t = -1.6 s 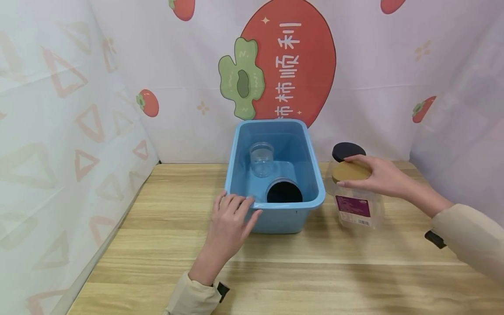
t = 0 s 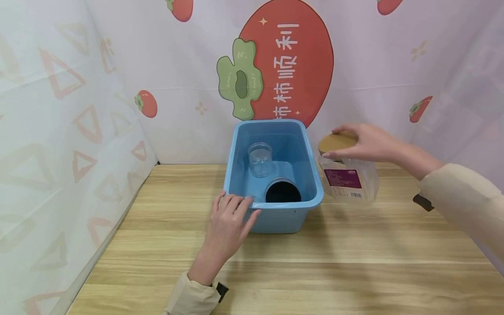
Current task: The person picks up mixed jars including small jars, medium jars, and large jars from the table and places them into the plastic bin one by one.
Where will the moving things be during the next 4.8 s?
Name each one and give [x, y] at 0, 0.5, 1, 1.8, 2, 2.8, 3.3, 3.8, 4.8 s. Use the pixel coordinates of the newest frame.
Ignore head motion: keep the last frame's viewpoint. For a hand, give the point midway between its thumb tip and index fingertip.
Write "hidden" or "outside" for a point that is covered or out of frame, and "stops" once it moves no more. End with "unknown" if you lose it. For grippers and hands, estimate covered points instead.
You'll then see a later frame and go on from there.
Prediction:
clear square jar with gold lid and purple label: [346, 169] [345, 163] [340, 156] [334, 148] [334, 146] [330, 133] [325, 131] [315, 131] [298, 134]
right hand: [332, 143] [329, 136] [324, 128] [317, 120] [314, 117] [309, 105] [304, 102] [293, 104] [275, 110]

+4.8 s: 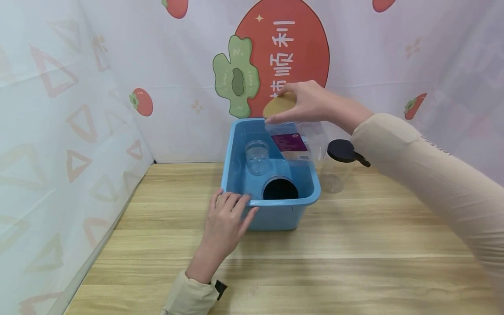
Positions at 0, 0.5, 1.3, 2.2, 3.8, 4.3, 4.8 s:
clear square jar with gold lid and purple label: [295, 131] [289, 134] [277, 143] [272, 147] [257, 167] stops
right hand: [272, 107] [267, 111] [257, 119] [251, 125] [282, 125] [294, 126] [308, 127]

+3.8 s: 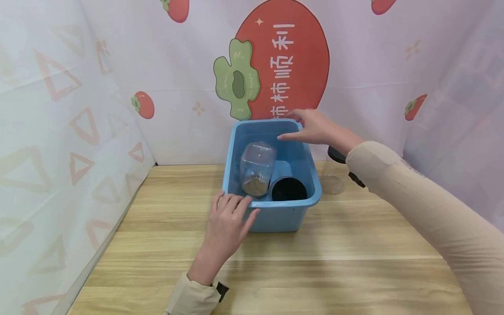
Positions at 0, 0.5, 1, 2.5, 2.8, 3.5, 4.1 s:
right hand: [282, 127] [294, 128] [308, 129] [335, 144] [337, 147] stops

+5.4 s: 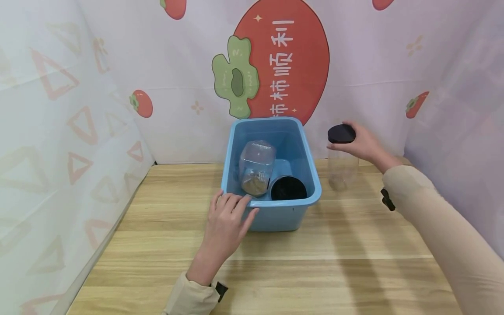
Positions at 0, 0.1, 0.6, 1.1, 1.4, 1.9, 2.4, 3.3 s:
tall clear jar with black lid: [342, 157] [342, 156] [342, 147] [339, 136] [337, 132] [332, 123] [323, 117] hidden
right hand: [339, 133] [338, 131] [335, 125] [329, 115] [327, 111] [318, 103] [308, 94] unknown

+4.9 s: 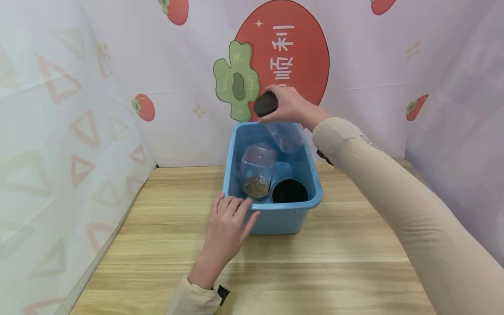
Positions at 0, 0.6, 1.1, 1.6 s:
tall clear jar with black lid: hidden [276, 126] [272, 141] [272, 141]

